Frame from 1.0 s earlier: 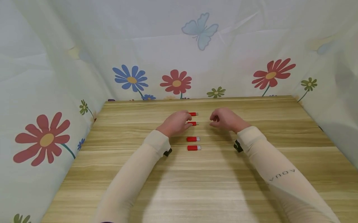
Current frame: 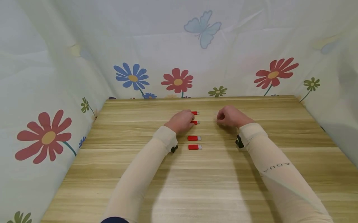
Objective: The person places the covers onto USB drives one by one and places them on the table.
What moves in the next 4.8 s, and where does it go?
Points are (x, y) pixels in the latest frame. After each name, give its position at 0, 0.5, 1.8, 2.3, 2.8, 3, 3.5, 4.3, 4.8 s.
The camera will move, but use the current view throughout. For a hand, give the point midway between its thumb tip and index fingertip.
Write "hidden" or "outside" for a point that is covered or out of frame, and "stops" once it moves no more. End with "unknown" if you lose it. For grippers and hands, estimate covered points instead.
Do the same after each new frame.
clear plastic USB cap: (218, 121) (218, 121) (219, 122) (219, 120) (218, 119) (217, 119) (214, 121) (212, 127) (211, 128)
left hand: (196, 125) (196, 124) (194, 127) (195, 125) (195, 125) (195, 125) (195, 127) (197, 130) (199, 131)
right hand: (220, 121) (220, 122) (221, 122) (220, 121) (219, 120) (217, 120) (214, 122) (212, 128) (211, 129)

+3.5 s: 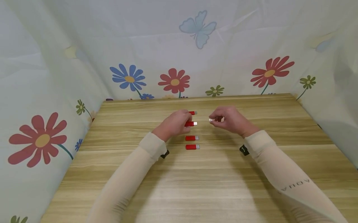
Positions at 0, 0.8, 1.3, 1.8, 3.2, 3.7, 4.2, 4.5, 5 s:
red USB drive: (191, 124) (192, 127) (193, 129) (193, 130) (196, 130) (195, 130) (193, 126) stops
clear plastic USB cap: (211, 120) (209, 126) (208, 128) (205, 129) (203, 129) (202, 129) (199, 126) stops
left hand: (193, 127) (195, 130) (196, 131) (196, 132) (199, 132) (200, 132) (196, 129) stops
right hand: (211, 122) (209, 127) (208, 129) (207, 131) (205, 131) (203, 132) (199, 129) (198, 128) (197, 126)

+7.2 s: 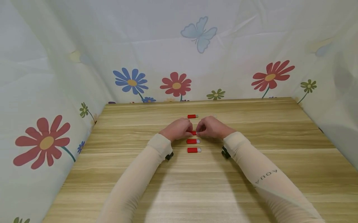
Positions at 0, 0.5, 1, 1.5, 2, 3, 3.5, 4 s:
red USB drive: (192, 116) (192, 116) (192, 116) (193, 116) (193, 117) (188, 119) stops
left hand: (194, 135) (195, 124) (194, 117) (195, 118) (194, 119) (188, 121) stops
right hand: (199, 133) (205, 121) (215, 114) (217, 116) (216, 117) stops

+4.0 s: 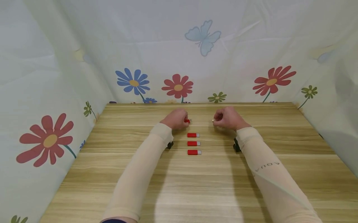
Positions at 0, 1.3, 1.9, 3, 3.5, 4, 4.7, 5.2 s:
red USB drive: (187, 121) (192, 123) (191, 125) (195, 132) (196, 134) stops
clear plastic USB cap: (214, 121) (211, 125) (208, 126) (209, 131) (208, 133) (207, 133) (206, 133) (204, 134)
left hand: (189, 124) (194, 125) (194, 128) (198, 135) (200, 137) stops
right hand: (216, 121) (211, 126) (210, 128) (211, 133) (211, 135) (210, 136) stops

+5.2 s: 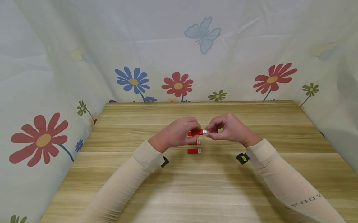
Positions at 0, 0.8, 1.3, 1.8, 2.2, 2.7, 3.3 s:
red USB drive: (198, 132) (197, 131) (194, 123) (193, 124) (194, 125) stops
clear plastic USB cap: (205, 132) (204, 131) (200, 123) (198, 124) (198, 125) stops
left hand: (201, 135) (202, 133) (198, 126) (197, 126) stops
right hand: (208, 134) (205, 133) (201, 125) stops

